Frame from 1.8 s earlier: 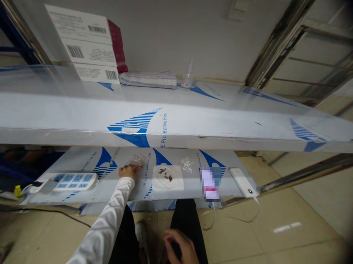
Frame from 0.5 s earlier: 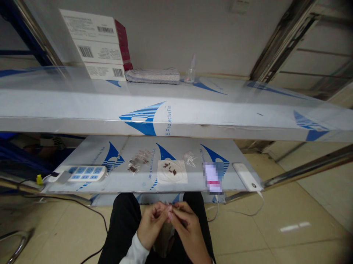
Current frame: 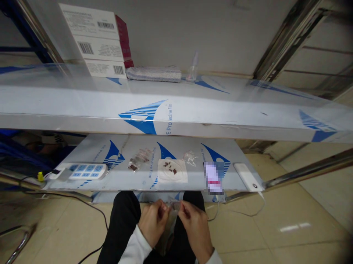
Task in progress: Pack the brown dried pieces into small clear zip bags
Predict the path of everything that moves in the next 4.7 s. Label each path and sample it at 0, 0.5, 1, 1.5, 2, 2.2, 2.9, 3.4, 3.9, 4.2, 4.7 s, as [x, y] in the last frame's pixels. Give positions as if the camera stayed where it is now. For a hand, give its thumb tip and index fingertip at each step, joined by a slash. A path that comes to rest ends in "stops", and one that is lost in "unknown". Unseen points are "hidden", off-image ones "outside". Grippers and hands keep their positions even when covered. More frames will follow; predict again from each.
small clear zip bag: [174, 208] [175, 196] [173, 167] [166, 161] [170, 164] [186, 156] hidden hidden hidden hidden hidden
small clear zip bag: [133, 166] [133, 166] [133, 166] [133, 166] [133, 166] [133, 166] [133, 161] [161, 181] [160, 199] [161, 207] [165, 223]
left hand: [169, 207]/[166, 214] [171, 193]/[167, 201] [144, 183]/[143, 193] [134, 195]/[134, 204] [138, 193]/[138, 197] [138, 180]/[139, 180] [140, 164]/[140, 165] [157, 199]/[160, 190] [162, 206]/[165, 203] [165, 216]/[166, 218] [159, 226]/[158, 228]
right hand: [180, 208]/[176, 206] [172, 210]/[171, 188] [172, 171]/[173, 164] [166, 167]/[166, 163] [172, 165]/[170, 160] [181, 159]/[185, 152] [203, 196]/[209, 188] [164, 188]/[163, 181] [164, 217]/[161, 199] [164, 215]/[160, 212] [173, 218]/[168, 214]

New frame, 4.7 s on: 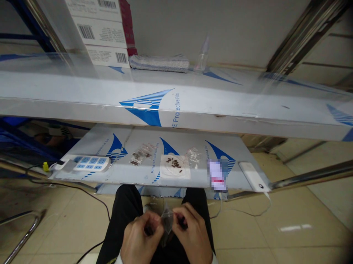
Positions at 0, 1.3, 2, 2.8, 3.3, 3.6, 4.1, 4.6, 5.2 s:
small clear zip bag: [167, 219] [174, 161] [170, 157] [189, 156] [195, 150] hidden hidden hidden hidden
small clear zip bag: hidden hidden hidden hidden [135, 161] [134, 157] [137, 162] [158, 186] [166, 222]
left hand: [161, 222]/[160, 223] [139, 212]/[141, 217] [128, 223]/[130, 228] [116, 239]/[118, 240] [135, 189]/[135, 188] [141, 161]/[139, 157] [140, 165]/[142, 164] [154, 198]/[154, 196] [168, 220]/[169, 229]
right hand: [175, 215]/[171, 210] [176, 168]/[174, 161] [173, 162]/[170, 163] [191, 161]/[192, 153] [192, 152]/[198, 144] [189, 186]/[196, 173] [183, 199]/[183, 190] [164, 199]/[158, 192] [167, 223]/[165, 233]

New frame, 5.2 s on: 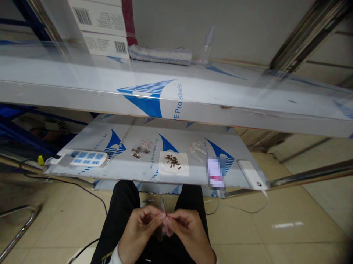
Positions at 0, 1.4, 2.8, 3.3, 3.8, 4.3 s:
small clear zip bag: [164, 218] [172, 157] hidden hidden hidden hidden
small clear zip bag: hidden hidden [134, 156] [157, 188] [157, 203] [159, 210]
left hand: [167, 216]/[167, 225] [126, 202]/[130, 212] [137, 158]/[138, 158] [143, 201]/[143, 201] [158, 213]/[159, 214] [153, 212]/[153, 216]
right hand: [166, 219]/[163, 229] [175, 162]/[173, 159] [188, 217]/[189, 206] [163, 203]/[157, 195] [158, 216]/[155, 210] [168, 214]/[161, 194]

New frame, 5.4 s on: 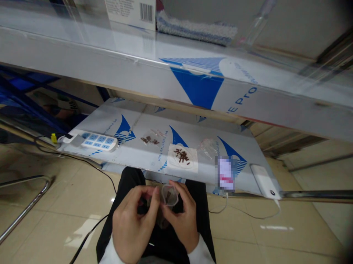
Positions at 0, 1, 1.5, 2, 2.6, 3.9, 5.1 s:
small clear zip bag: [169, 195] [186, 149] [215, 148] hidden hidden hidden hidden
small clear zip bag: hidden hidden hidden [143, 141] [167, 186] [166, 197] [182, 190]
left hand: [157, 195]/[153, 195] [125, 213]/[123, 212] [145, 167]/[146, 167] [148, 145]/[149, 145] [160, 184]/[163, 186] [173, 210]/[173, 211] [157, 201]/[159, 203]
right hand: [166, 200]/[171, 181] [188, 155]/[185, 148] [208, 149]/[222, 140] [207, 227]/[206, 216] [181, 188]/[179, 176] [175, 210]/[170, 220] [178, 196]/[183, 179]

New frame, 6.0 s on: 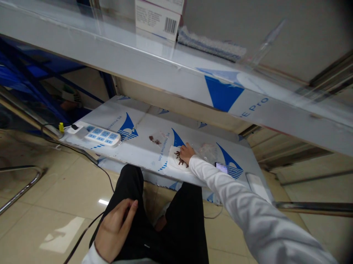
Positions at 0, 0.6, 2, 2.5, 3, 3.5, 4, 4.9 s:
small clear zip bag: [180, 153] [182, 151] [212, 155] hidden hidden hidden hidden hidden
small clear zip bag: [152, 138] [152, 138] [152, 141] [144, 147] [172, 192] [174, 193] [171, 193] [177, 202]
left hand: [135, 209]/[136, 205] [137, 215]/[140, 209] [157, 143]/[156, 139] [149, 145]/[149, 145] [163, 190]/[166, 191] [177, 194]/[175, 195] [174, 197]/[172, 198] [171, 209]/[169, 213]
right hand: [183, 155]/[181, 157] [185, 156]/[183, 156] [208, 157]/[215, 149] [198, 212]/[198, 203] [183, 190]/[180, 184] [179, 206]/[175, 192] [176, 209]/[172, 195] [188, 205]/[182, 203]

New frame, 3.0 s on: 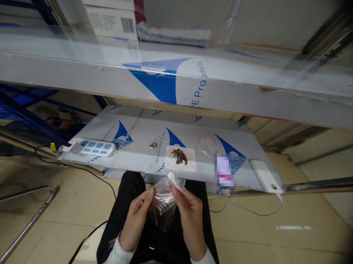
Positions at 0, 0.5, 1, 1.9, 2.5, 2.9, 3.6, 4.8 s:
small clear zip bag: [164, 193] [164, 194] [164, 195] [171, 202] [169, 212] [181, 190] [181, 150] [201, 141]
left hand: [154, 192]/[159, 193] [165, 195]/[165, 196] [164, 198]/[165, 199] [164, 210]/[163, 215] [163, 206]/[163, 212] [155, 196]/[157, 203] [142, 203]/[143, 207] [152, 153]/[154, 153]
right hand: [172, 190]/[170, 184] [171, 207]/[164, 194] [169, 210]/[163, 196] [181, 204]/[176, 202] [163, 234]/[170, 196] [176, 193]/[179, 179] [184, 157]/[181, 152] [192, 144]/[197, 134]

